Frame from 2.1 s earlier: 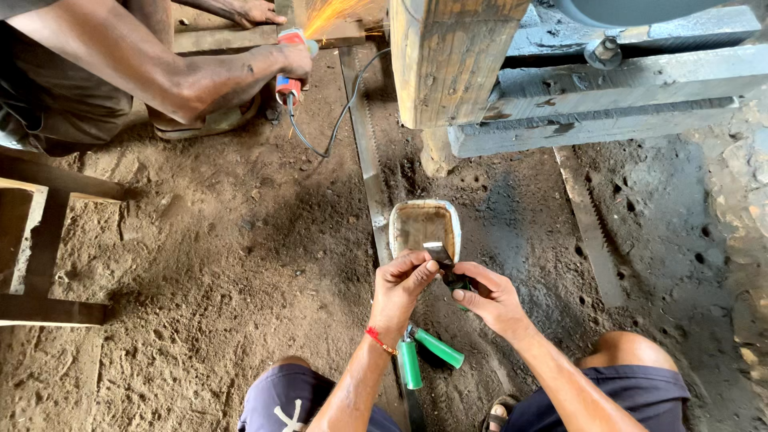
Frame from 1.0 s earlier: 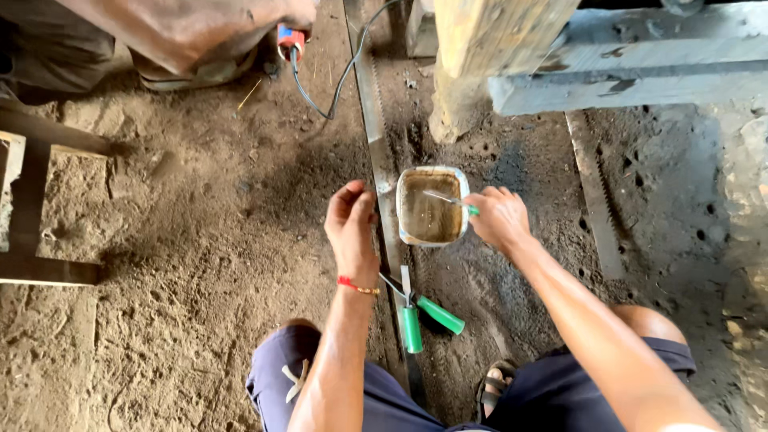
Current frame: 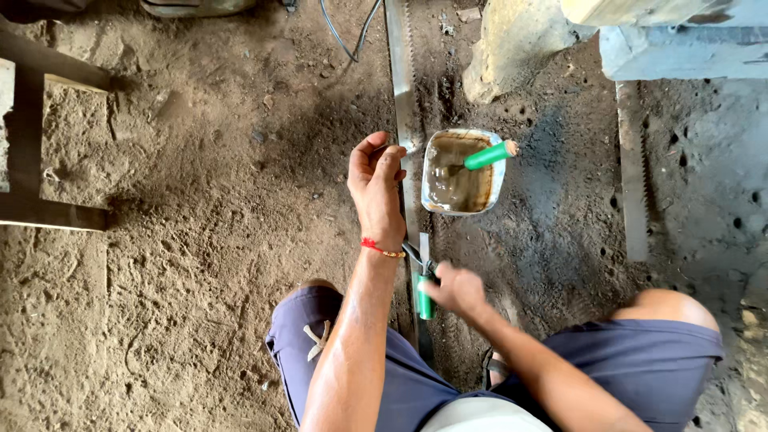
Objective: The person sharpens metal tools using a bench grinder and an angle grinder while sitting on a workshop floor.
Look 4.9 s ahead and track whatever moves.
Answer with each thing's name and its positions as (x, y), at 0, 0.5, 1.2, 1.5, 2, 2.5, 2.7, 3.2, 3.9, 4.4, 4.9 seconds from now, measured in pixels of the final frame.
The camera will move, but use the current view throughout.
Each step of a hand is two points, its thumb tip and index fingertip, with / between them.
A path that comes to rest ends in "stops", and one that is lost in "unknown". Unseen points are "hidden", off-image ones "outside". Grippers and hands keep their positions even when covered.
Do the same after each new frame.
wide-bladed green-handled chisel: (424, 277) (443, 271) (676, 229) outside outside outside outside outside outside outside outside
left hand: (392, 150)/(382, 136) (381, 148)/(369, 137) (704, 209)/(676, 166) outside outside outside outside outside outside outside outside
right hand: (425, 282)/(446, 279) (456, 293)/(442, 277) (687, 248)/(593, 232) (702, 208)/(743, 159) (750, 121)/outside (763, 113)/outside (760, 113)/outside (762, 113)/outside (767, 110)/outside (754, 109)/outside (763, 106)/outside

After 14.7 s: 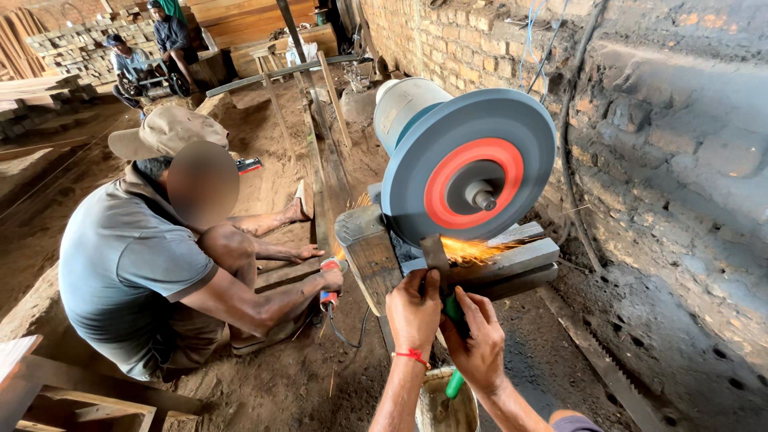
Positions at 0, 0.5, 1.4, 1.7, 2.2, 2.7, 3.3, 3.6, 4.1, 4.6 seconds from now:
wide-bladed green-handled chisel: (448, 294) (451, 293) (449, 294) (448, 295) (449, 293) (447, 293) (449, 295) (485, 332) (516, 405) (460, 408)
right hand: (445, 316)/(460, 287) (447, 316)/(463, 288) (446, 317)/(462, 287) (448, 316)/(462, 288) (447, 316)/(462, 286) (447, 315)/(461, 286) (448, 314)/(462, 288) (491, 363)/(487, 330) (536, 418)/(502, 404) (472, 419)/(474, 412)

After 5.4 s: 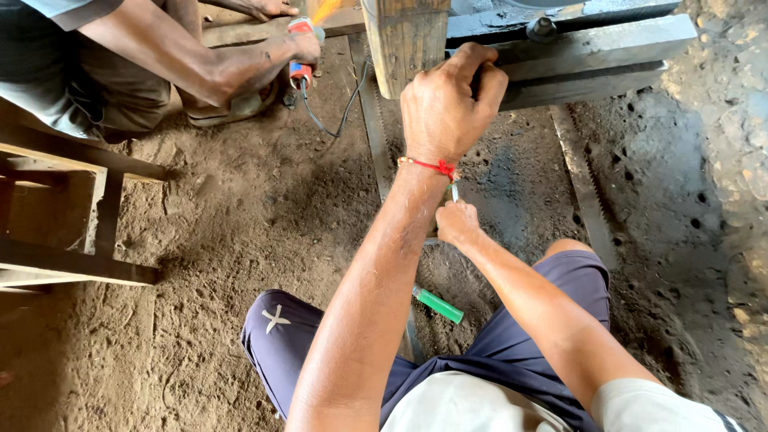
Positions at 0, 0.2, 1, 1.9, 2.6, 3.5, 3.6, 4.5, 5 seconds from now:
wide-bladed green-handled chisel: hidden hidden hidden (512, 232) (513, 93) (505, 88) stops
left hand: (490, 64)/(491, 54) (494, 64)/(493, 55) (493, 73)/(487, 59) (506, 69)/(510, 57) (505, 49)/(490, 50) (501, 34)/(494, 46) (501, 33)/(494, 45) (499, 34)/(491, 51) (499, 40)/(492, 57)
right hand: (445, 227)/(445, 221) (445, 228)/(445, 222) (441, 233)/(443, 230) (530, 254)/(536, 233) (496, 132)/(539, 87) (489, 127)/(533, 78) (488, 126)/(531, 78) (492, 122)/(533, 75) (488, 128)/(529, 80)

